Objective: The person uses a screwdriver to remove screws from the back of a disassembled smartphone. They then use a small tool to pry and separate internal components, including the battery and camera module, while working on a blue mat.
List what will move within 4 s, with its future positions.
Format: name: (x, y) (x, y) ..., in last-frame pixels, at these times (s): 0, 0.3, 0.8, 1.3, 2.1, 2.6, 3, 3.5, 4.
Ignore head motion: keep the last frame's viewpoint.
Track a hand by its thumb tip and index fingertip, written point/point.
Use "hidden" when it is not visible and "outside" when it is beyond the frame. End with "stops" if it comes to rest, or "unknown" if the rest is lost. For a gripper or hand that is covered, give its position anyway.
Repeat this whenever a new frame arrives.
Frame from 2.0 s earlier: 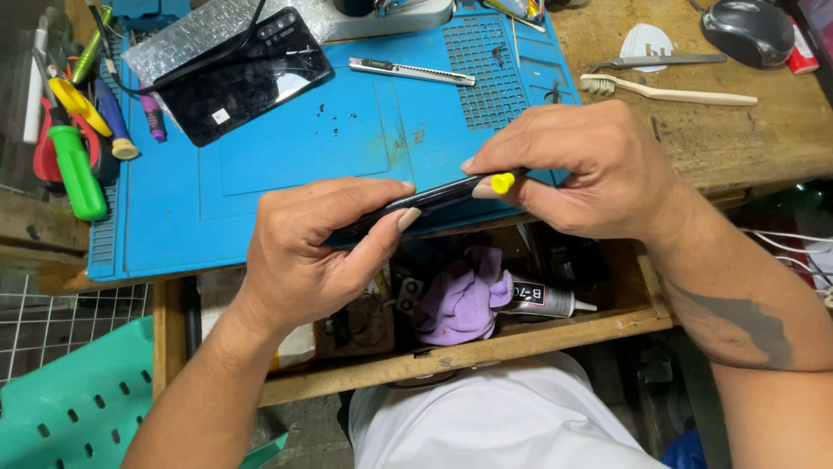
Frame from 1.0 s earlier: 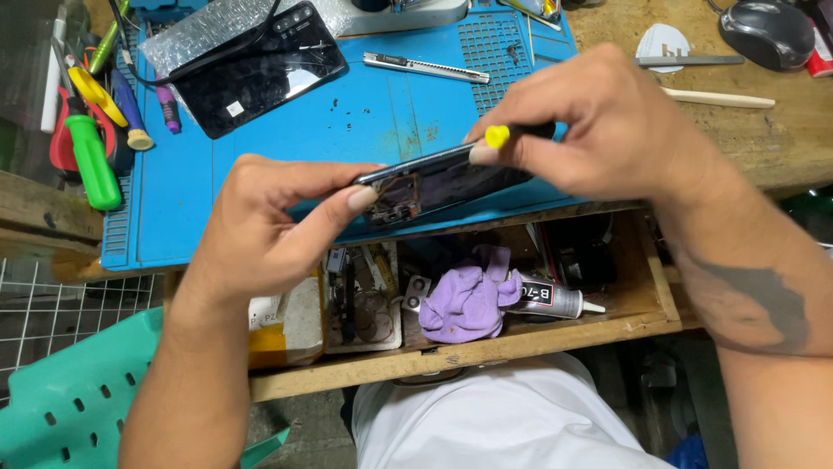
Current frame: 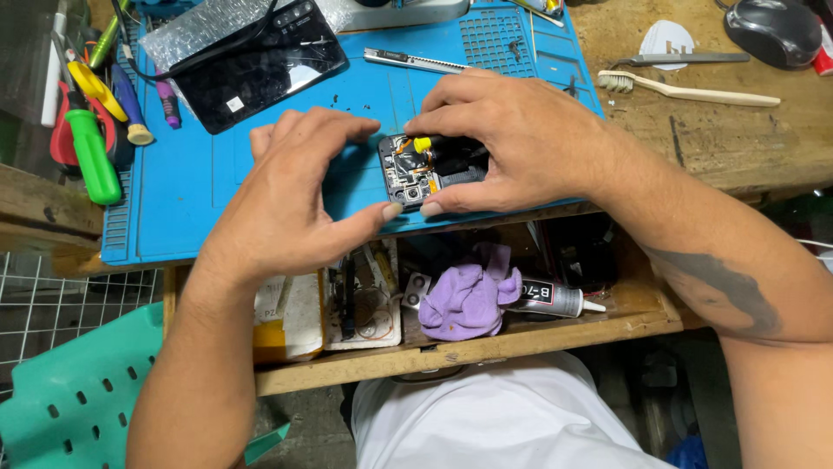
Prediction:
yellow-capped precision screwdriver: (433, 145) (419, 138) (415, 146) (413, 148) (463, 219) (466, 192) (458, 199) (452, 174) (525, 177)
left hand: (389, 220)/(372, 131) (386, 213)/(377, 145) (349, 213)/(377, 182) (350, 216)/(377, 190) (401, 209)/(379, 183) (406, 209)/(394, 147) (408, 210)/(405, 154) (399, 209)/(387, 138) (396, 210)/(379, 186)
right hand: (436, 216)/(413, 131) (425, 218)/(409, 136) (420, 215)/(398, 142) (413, 209)/(393, 137) (478, 227)/(437, 197) (471, 207)/(447, 171) (457, 223)/(432, 173) (454, 194)/(429, 164) (536, 184)/(503, 171)

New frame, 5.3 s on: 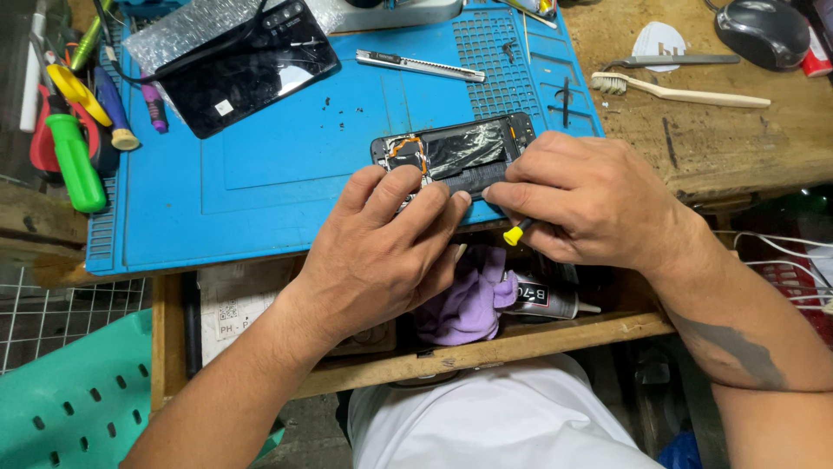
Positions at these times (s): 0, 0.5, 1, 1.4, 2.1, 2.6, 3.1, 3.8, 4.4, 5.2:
opened black smartphone: (454, 159) (450, 166) (445, 163) (440, 166) (455, 166) (452, 176) stops
yellow-capped precision screwdriver: (521, 228) (485, 235) (477, 232) (468, 202) (431, 24) (387, 27) (373, 34) (379, 68) (400, 65) (414, 90)
tiny metal bracket: hidden hidden hidden hidden hidden (360, 88) (346, 96) (340, 140) (363, 133) (381, 146)
left hand: (456, 249)/(460, 192) (360, 195)/(359, 177) (389, 214)/(369, 196) (400, 219)/(386, 183) (397, 210)/(373, 195) (342, 166)/(345, 164) (330, 146)/(317, 127) (335, 147)/(325, 145) (371, 186)/(334, 142) (376, 165)/(365, 152)
right hand: (530, 231)/(495, 190) (497, 237)/(460, 201) (485, 235)/(449, 202) (482, 210)/(444, 199) (395, 55)/(388, 35) (369, 47)/(371, 21) (368, 59)/(361, 18) (362, 103)/(359, 32) (388, 92)/(385, 12) (392, 117)/(401, 43)

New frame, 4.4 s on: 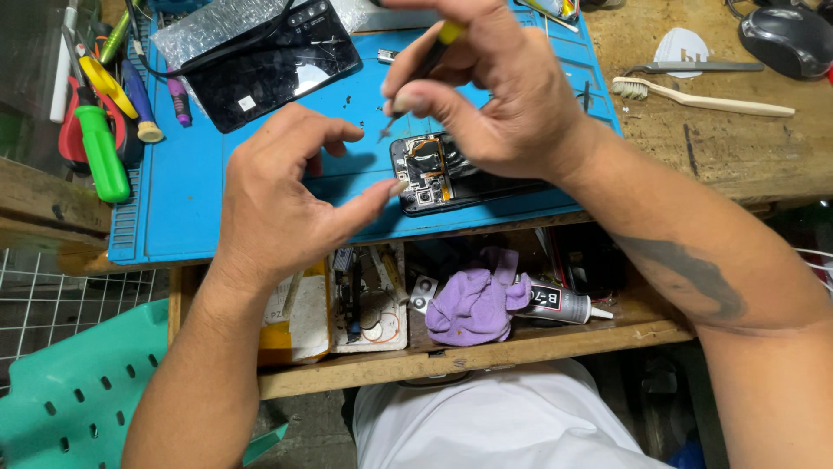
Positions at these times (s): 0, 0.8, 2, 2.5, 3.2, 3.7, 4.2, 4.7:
yellow-capped precision screwdriver: (424, 68) (436, 92) outside outside (458, 63) (432, 96) (417, 102) (405, 123)
tiny metal bracket: (385, 133) (402, 146) (392, 155) (395, 155) (394, 151) (387, 153) (391, 152) (391, 163)
left hand: (390, 185)/(356, 142) (395, 165)/(385, 152) (384, 159)/(375, 157) (387, 160)/(379, 160) (386, 160)/(381, 150) (385, 155)/(368, 159) (383, 157)/(371, 158) (389, 172)/(376, 157)
right hand: (411, 94)/(413, 16) (414, 118)/(427, 46) outside unknown

